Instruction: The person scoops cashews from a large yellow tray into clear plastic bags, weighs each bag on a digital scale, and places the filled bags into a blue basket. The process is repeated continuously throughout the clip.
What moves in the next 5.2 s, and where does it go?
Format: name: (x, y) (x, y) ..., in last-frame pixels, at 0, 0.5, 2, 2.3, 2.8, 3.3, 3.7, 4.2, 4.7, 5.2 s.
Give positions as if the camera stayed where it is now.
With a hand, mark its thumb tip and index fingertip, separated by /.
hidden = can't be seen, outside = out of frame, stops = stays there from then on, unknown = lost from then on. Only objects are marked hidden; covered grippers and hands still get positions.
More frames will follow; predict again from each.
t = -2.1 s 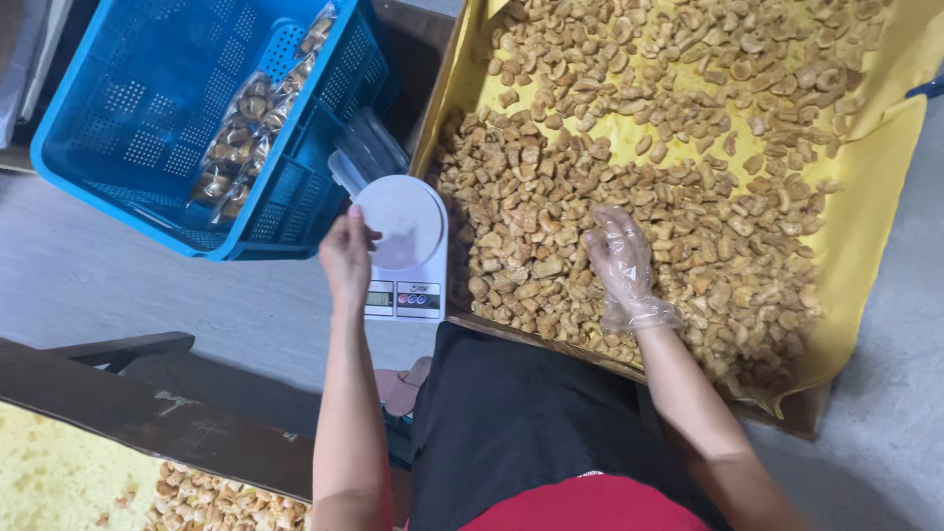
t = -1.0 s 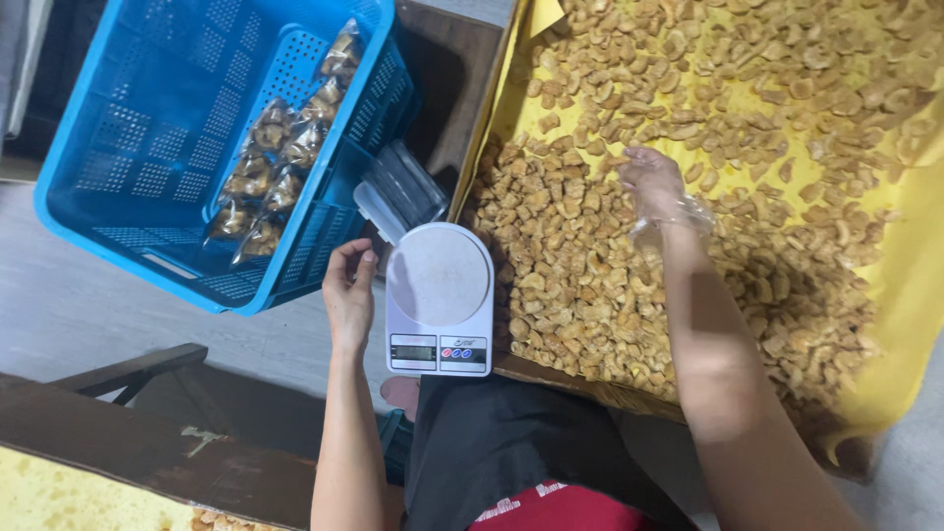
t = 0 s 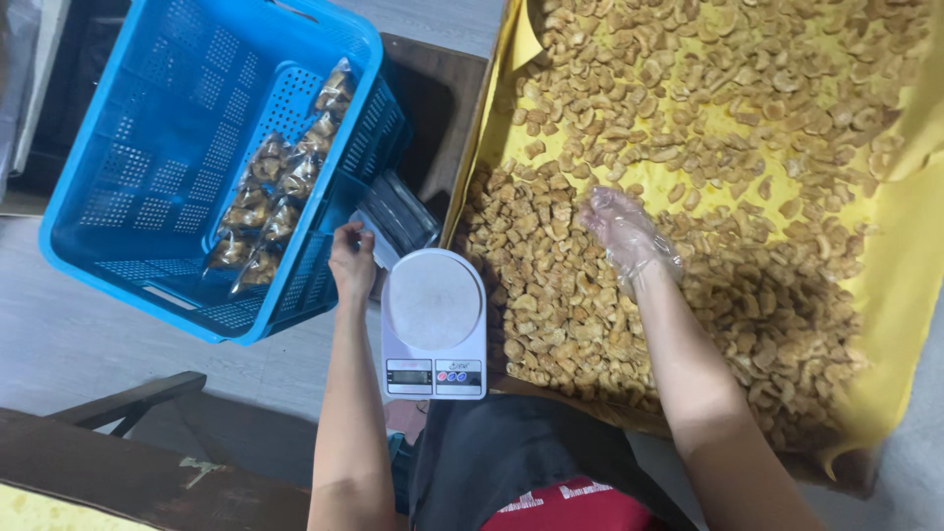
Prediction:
clear plastic bag: hidden (374, 242) (537, 245) (579, 270) (617, 254) (629, 266) (636, 264) (627, 292) (619, 280) (623, 279)
left hand: (368, 232)/(358, 223) (377, 234)/(362, 234) (560, 294)/(557, 295) (602, 317)/(597, 314) (605, 298)/(596, 298) (613, 305)/(618, 291) (595, 305)/(589, 260) (534, 267)/(525, 245) (542, 251)/(527, 227) (544, 242)/(536, 241)
right hand: (592, 202)/(591, 189) (506, 142)/(501, 134) (592, 311)/(587, 283) (613, 310)/(600, 315) (626, 308)/(618, 306) (636, 287)/(629, 277) (651, 286)/(639, 283) (729, 338)/(697, 294) (692, 326)/(667, 313) (697, 315)/(677, 309)

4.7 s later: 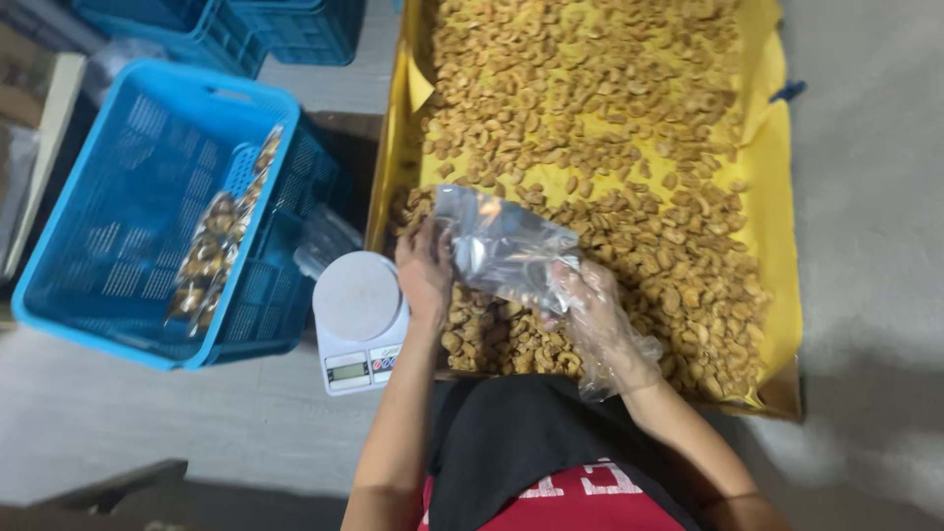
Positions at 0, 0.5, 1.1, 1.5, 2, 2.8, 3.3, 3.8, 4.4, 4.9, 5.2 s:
clear plastic bag: (504, 248) (518, 252) (560, 242) (523, 179) (398, 216) (453, 267) (557, 296) (595, 284) (583, 273) (523, 253) (522, 252)
handful of cashews: hidden hidden hidden hidden hidden hidden (623, 282) (652, 269) hidden hidden hidden
left hand: (444, 237)/(430, 219) (452, 233)/(451, 237) (477, 233)/(479, 221) (494, 196)/(524, 183) (365, 244)/(382, 193) (424, 289)/(441, 240) (548, 313)/(556, 266) (594, 307)/(585, 252) (579, 293)/(575, 245) (504, 270)/(501, 222) (502, 267)/(499, 216)
right hand: (559, 270)/(543, 266) (571, 266)/(560, 268) (584, 253)/(573, 249) (566, 208)/(561, 165) (494, 308)/(507, 251) (518, 320)/(509, 301) (638, 256)/(626, 249) (712, 253)/(684, 223) (696, 253)/(688, 249) (577, 324)/(606, 275) (580, 318)/(597, 281)

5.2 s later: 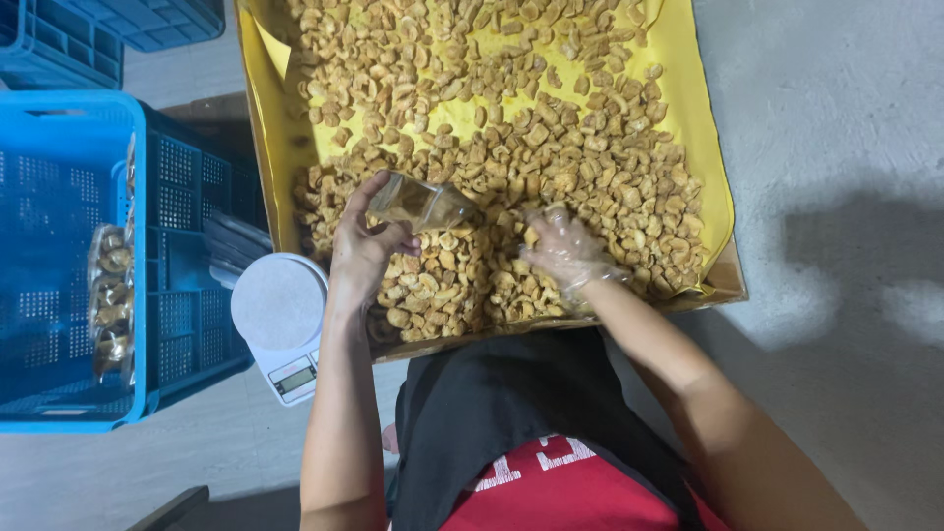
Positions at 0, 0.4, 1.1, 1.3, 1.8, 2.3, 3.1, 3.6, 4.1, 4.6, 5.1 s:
clear plastic bag: (423, 205) (435, 199) (514, 199) (511, 202) (424, 265) (398, 274) (489, 212) (497, 200) (463, 232) (450, 243) (491, 224)
handful of cashews: hidden (547, 233) (560, 166) (518, 207) hidden hidden hidden hidden hidden hidden hidden
left hand: (404, 229)/(386, 174) (425, 233)/(407, 163) (523, 225)/(493, 161) (518, 229)/(496, 168) (413, 288)/(411, 232) (387, 298)/(378, 243) (500, 224)/(475, 162) (499, 223)/(481, 170) (457, 236)/(455, 195) (440, 261)/(444, 199) (494, 245)/(489, 196)
right hand: (519, 250)/(528, 206) (533, 252)/(536, 222) (560, 155)/(552, 124) (550, 170)/(536, 130) (493, 187)/(500, 160) (494, 215)/(475, 192) (574, 137)/(541, 128) (526, 147)/(531, 125) (559, 193)/(560, 188) (507, 253)/(494, 240) (560, 226)/(544, 200)

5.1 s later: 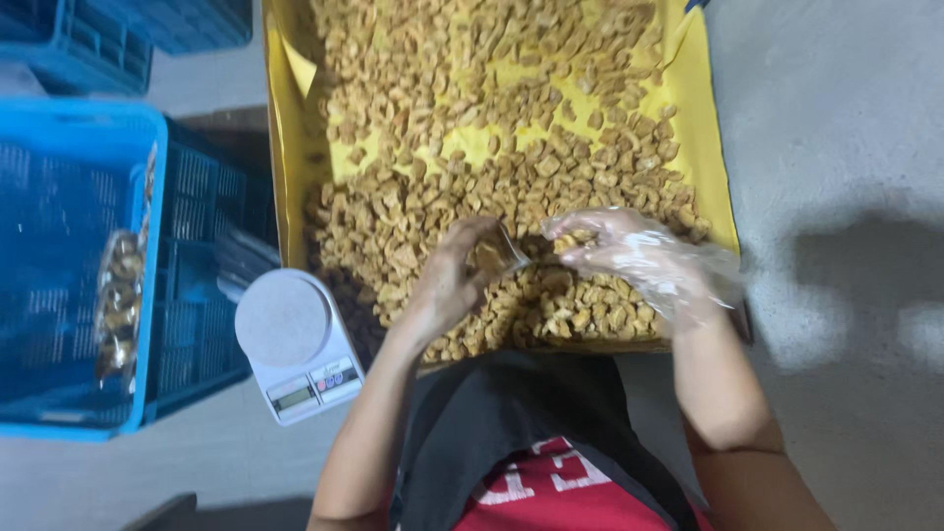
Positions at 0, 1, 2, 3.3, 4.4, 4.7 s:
clear plastic bag: (494, 251) (357, 290) (450, 260) (224, 317) (82, 379) (84, 374)
left hand: (496, 272)/(495, 223) (338, 302)/(339, 246) (440, 282)/(450, 224) (208, 358)/(186, 295) (58, 424)/(21, 363) (57, 419)/(17, 357)
right hand: (562, 259)/(547, 231) (488, 256)/(465, 245) (526, 240)/(518, 228) (416, 299)/(404, 285) (336, 305)/(350, 274) (347, 311)/(342, 295)

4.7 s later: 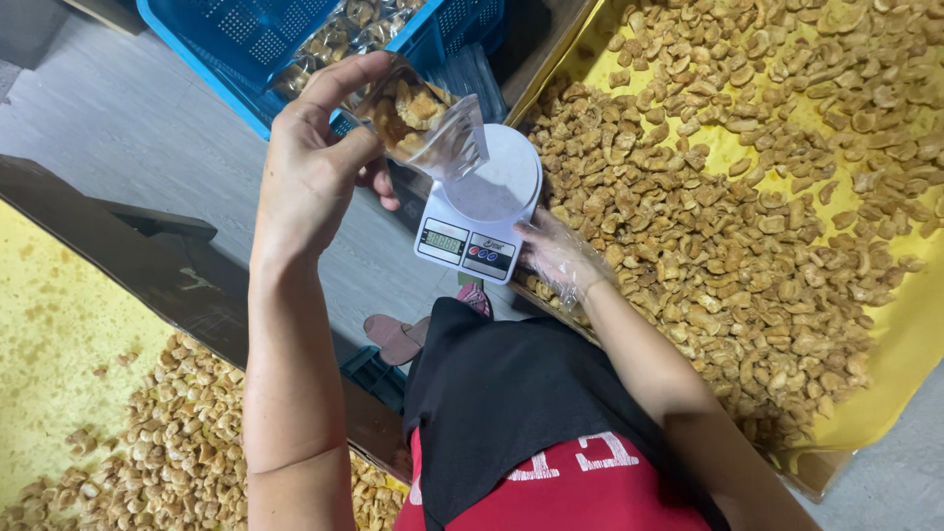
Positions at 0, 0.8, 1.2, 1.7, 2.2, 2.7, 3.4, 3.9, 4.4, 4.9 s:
clear plastic bag: (423, 124) (487, 151) (496, 157) (507, 163) (498, 143) (618, 77) (559, 136) (498, 163) stops
left hand: (374, 141)/(386, 64) (454, 154)/(465, 92) (482, 140)/(474, 91) (471, 110)/(467, 91) (484, 169)/(479, 146) outside/(554, 16) (519, 138)/(526, 116) (472, 183)/(477, 158) (436, 168)/(432, 129) (434, 156)/(433, 115)
right hand: (517, 227)/(513, 209) (620, 208)/(614, 194) (625, 220)/(613, 201) (623, 225)/(624, 197) (605, 241)/(600, 215) (661, 183)/(627, 153) (670, 208)/(670, 191) (590, 236)/(593, 216) (611, 215)/(610, 200) (508, 141)/(496, 128)

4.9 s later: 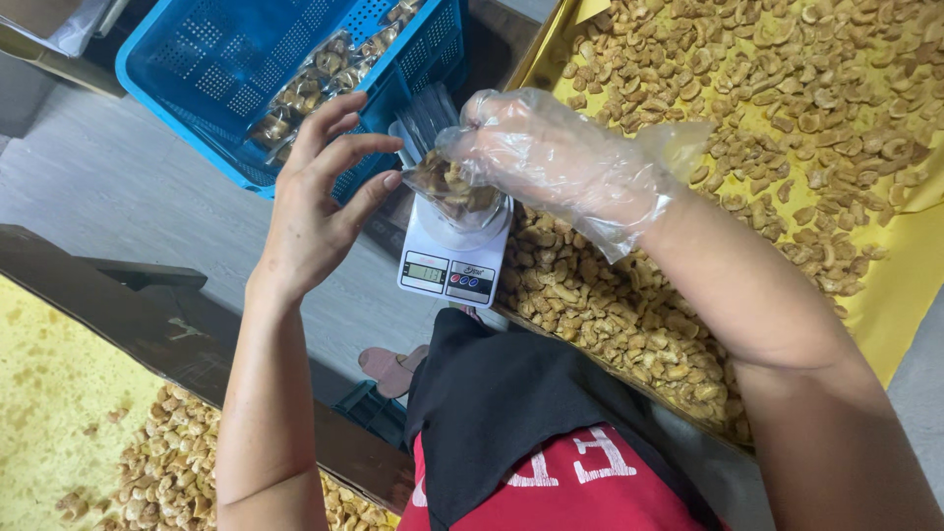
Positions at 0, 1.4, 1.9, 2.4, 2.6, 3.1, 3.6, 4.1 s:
clear plastic bag: (457, 184) (468, 189) (475, 180) (484, 182) (484, 182) (484, 182) (475, 185) (473, 193)
left hand: (400, 185)/(395, 147) (441, 192)/(441, 178) (450, 204)/(461, 161) (426, 203)/(430, 157) (421, 206)/(427, 160) (420, 203)/(424, 156) (431, 198)/(431, 156) (458, 194)/(460, 163)
right hand: (469, 165)/(457, 154) (517, 180)/(481, 164) (630, 130)/(589, 102) (563, 269)/(554, 261) (558, 277)/(560, 264) (539, 285)/(540, 272) (514, 148)/(507, 137) (486, 189)/(491, 165)

